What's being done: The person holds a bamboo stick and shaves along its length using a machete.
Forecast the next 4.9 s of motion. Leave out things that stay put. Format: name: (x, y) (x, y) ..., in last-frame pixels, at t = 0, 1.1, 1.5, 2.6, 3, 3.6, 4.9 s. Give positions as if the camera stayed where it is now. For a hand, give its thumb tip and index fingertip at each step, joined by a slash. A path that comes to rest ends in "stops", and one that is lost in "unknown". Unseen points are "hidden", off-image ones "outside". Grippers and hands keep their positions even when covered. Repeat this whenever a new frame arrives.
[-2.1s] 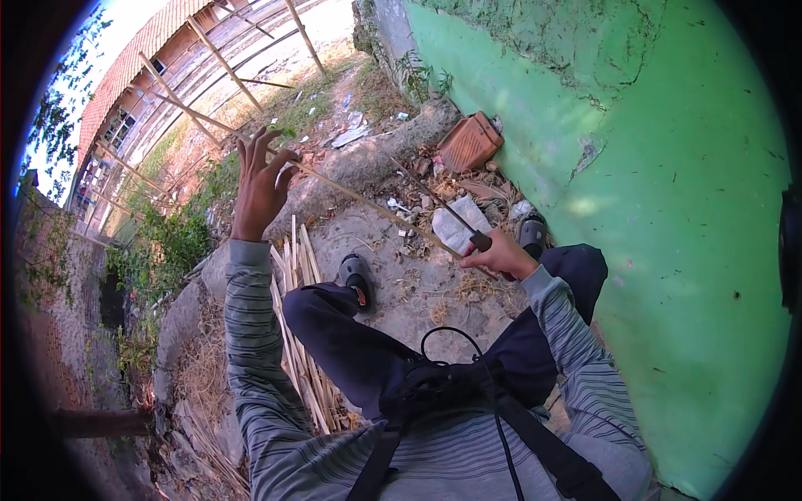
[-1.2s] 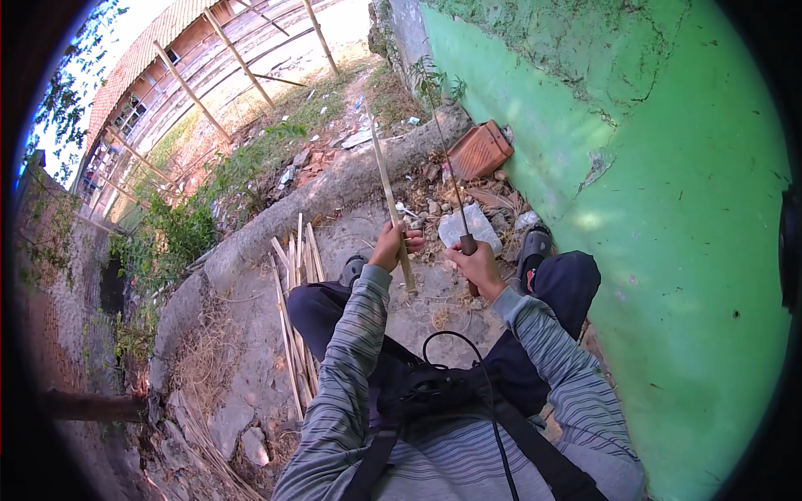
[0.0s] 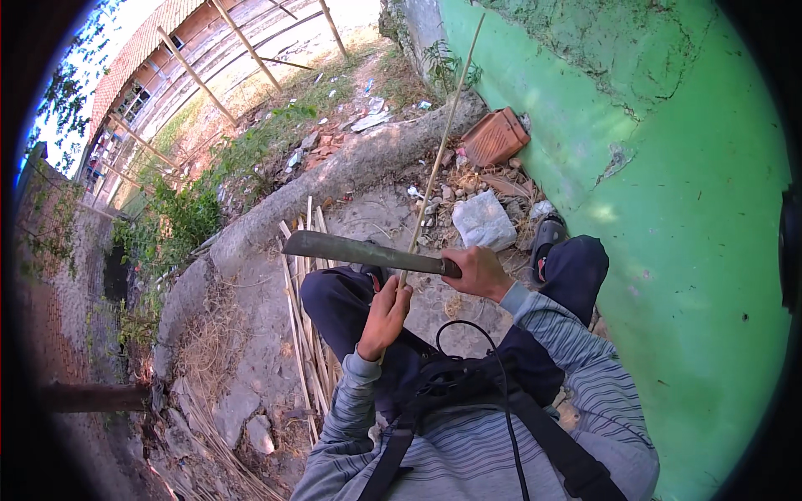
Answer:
bamboo stick: (434, 173) (443, 162) (450, 158) (418, 205) (428, 202) (424, 193) (417, 209)
machete with wooden handle: (370, 254) (370, 233) (372, 239) (375, 235) (371, 282) (376, 234) (466, 129)
left hand: (406, 285)/(404, 297) (406, 314)/(402, 316) (408, 318)/(403, 321) (402, 320)/(405, 333) (412, 318)/(415, 330) (403, 324)/(403, 338) (383, 349)/(386, 364)
right hand: (442, 275)/(445, 264) (451, 259)/(456, 245) (454, 264)/(458, 251) (454, 274)/(457, 259) (450, 294)/(452, 284) (452, 268)/(455, 256) (461, 186)/(464, 194)

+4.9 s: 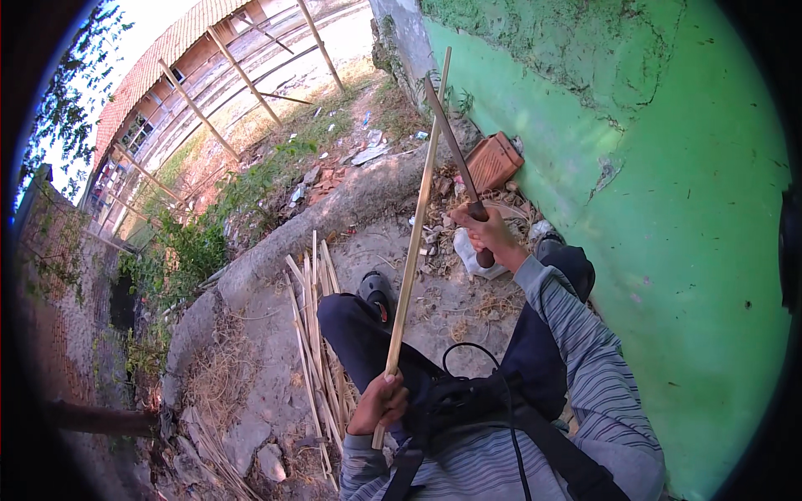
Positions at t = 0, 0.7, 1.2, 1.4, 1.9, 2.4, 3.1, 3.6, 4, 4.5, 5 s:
bamboo stick: (416, 238) (455, 209) (447, 215) (422, 222) (416, 228) (410, 221) (413, 229) (401, 229) (406, 232) (403, 257) (400, 271)
machete with wooden handle: (457, 159) (433, 175) (413, 188) (379, 253) (370, 286) (367, 303) (367, 299) (370, 274) (372, 264) (382, 242) (398, 215)
left hand: (390, 372)/(394, 387) (438, 314)/(445, 320) (419, 318)/(423, 338) (413, 312)/(420, 329) (415, 312)/(413, 318) (433, 331)/(413, 324) (431, 345)/(416, 341) (426, 349)/(407, 342) (427, 357)/(407, 350) (415, 376)/(397, 370) (406, 392)/(392, 387)
right hand: (456, 213)/(461, 221) (438, 248)/(445, 254) (441, 244)/(455, 249) (437, 289)/(447, 281) (437, 302)/(441, 296) (436, 305)/(442, 299) (438, 301)/(440, 293) (438, 289)/(442, 282) (438, 284)/(442, 276) (442, 268)/(446, 265) (447, 257)/(454, 253)

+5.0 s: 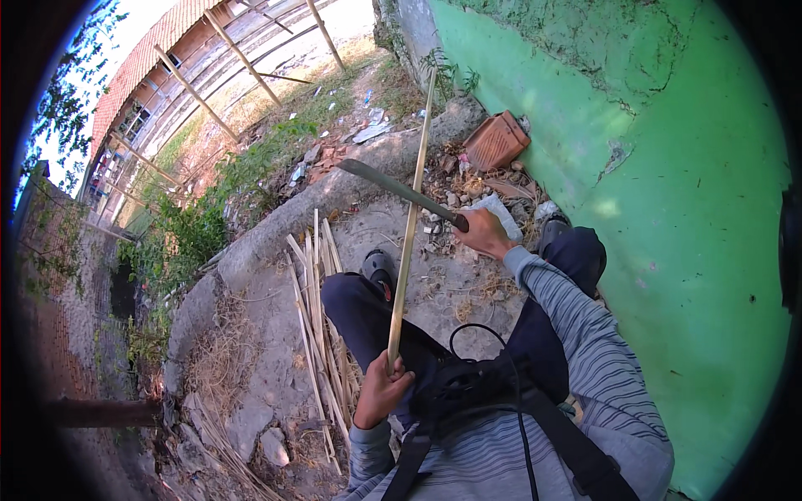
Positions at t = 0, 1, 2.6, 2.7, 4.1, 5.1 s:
bamboo stick: (407, 248) (393, 247) (397, 248) (396, 249) (435, 212) (434, 202)
machete with wooden handle: (405, 192) (396, 202) (391, 221) (395, 211) (443, 145) (360, 293)
left hand: (413, 374)/(399, 369) (385, 373)/(381, 371) (409, 388)/(387, 378) (408, 392)/(386, 381) (402, 363)/(404, 373) (417, 306)/(424, 324)
right hand: (454, 235)/(461, 231) (454, 241)/(460, 236) (452, 257)/(454, 251) (454, 247)/(457, 242) (434, 224)/(437, 224) (445, 290)/(449, 281)

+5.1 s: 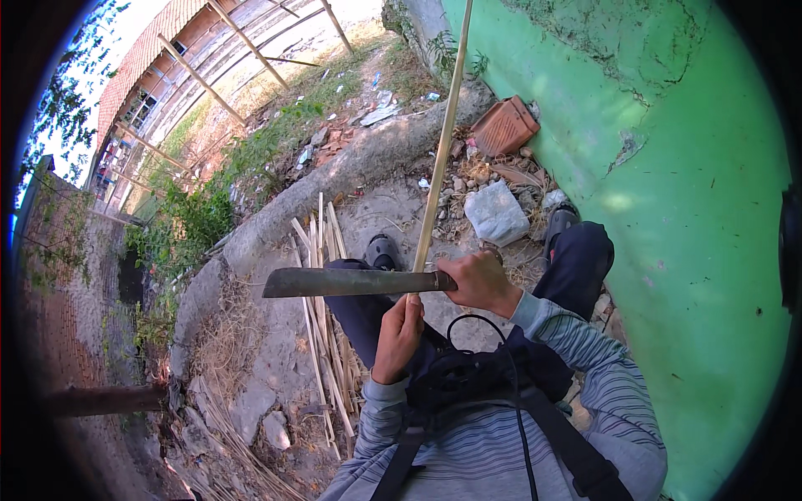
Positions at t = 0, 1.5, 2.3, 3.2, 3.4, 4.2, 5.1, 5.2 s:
bamboo stick: (435, 190) (428, 216) (437, 250) (427, 222) (436, 215) (442, 200) (441, 188) (442, 189)
machete with wooden handle: (358, 282) (401, 152) (455, 110) (444, 105) (442, 109) (497, 57) (519, 27) (514, 34)
left hand: (416, 297)/(423, 316) (401, 343)/(401, 356) (389, 388)/(390, 399) (412, 300)/(427, 307) (428, 267)/(447, 275) (382, 371)/(393, 383) (363, 389)/(366, 389) (338, 392)/(334, 390)
right hand: (445, 280)/(450, 272) (464, 202)/(471, 201) (473, 164)/(472, 166) (431, 188)/(437, 197) (432, 198)/(439, 207) (465, 107)/(461, 115) (479, 77)/(470, 84) (469, 89)/(462, 96)

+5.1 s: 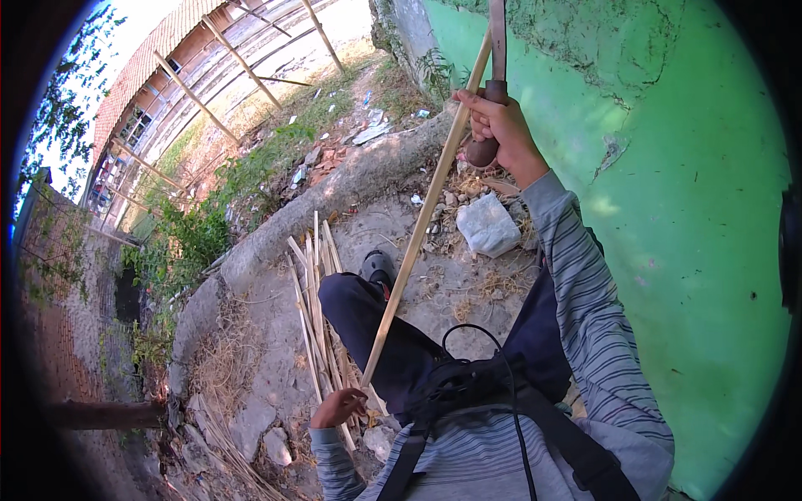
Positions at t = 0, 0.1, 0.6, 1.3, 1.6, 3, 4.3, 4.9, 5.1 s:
bamboo stick: (431, 200) (432, 200) (402, 229) (464, 266) (466, 279) (463, 287) (464, 285) stops
machete with wooden handle: (499, 44) (494, 51) (396, 133) (441, 263) (442, 276) (423, 300) (465, 259) (457, 265) (437, 281)
left hand: (364, 400)/(366, 400) (338, 403)/(335, 402) (405, 286)/(418, 292) (449, 302)/(456, 317) (451, 313)/(453, 329) (450, 324)/(446, 334) (450, 327)/(445, 335) (455, 325)/(442, 326) (456, 326)/(444, 327)
right hand: (463, 93)/(455, 101) (454, 105)/(448, 112) (405, 214)/(413, 229) (477, 300)/(485, 297) (476, 314)/(482, 312) (469, 320)/(475, 318) (488, 296)/(493, 296) (486, 299)/(492, 299) (475, 307)/(481, 304)

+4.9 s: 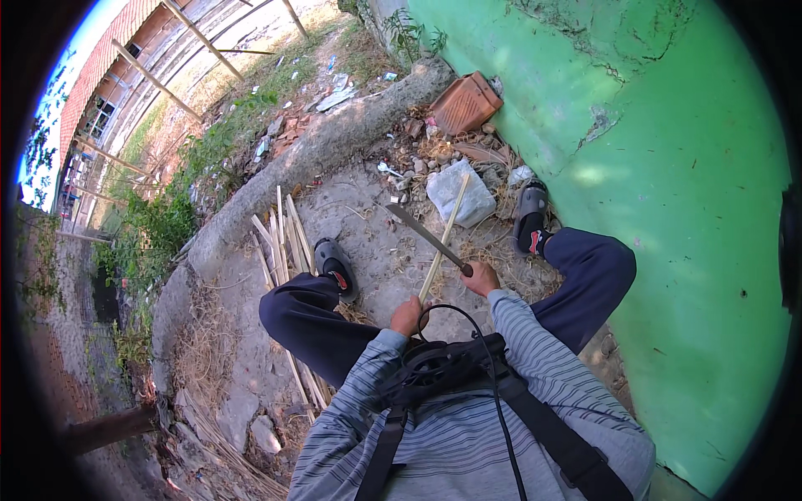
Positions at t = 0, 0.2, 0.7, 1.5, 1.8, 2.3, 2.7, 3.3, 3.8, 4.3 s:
machete with wooden handle: (430, 238) (409, 257) (404, 262) (425, 244) (401, 265) (422, 233) (424, 228) (430, 215) (413, 249) (409, 254)
right hand: (462, 273)/(468, 273) (450, 282)/(457, 279) (447, 286)/(452, 283) (457, 278)/(464, 277) (446, 285)/(453, 282) (456, 266)/(461, 266) (460, 261)/(464, 260) (461, 253)/(466, 251) (457, 273)/(462, 272) (450, 278)/(455, 275)

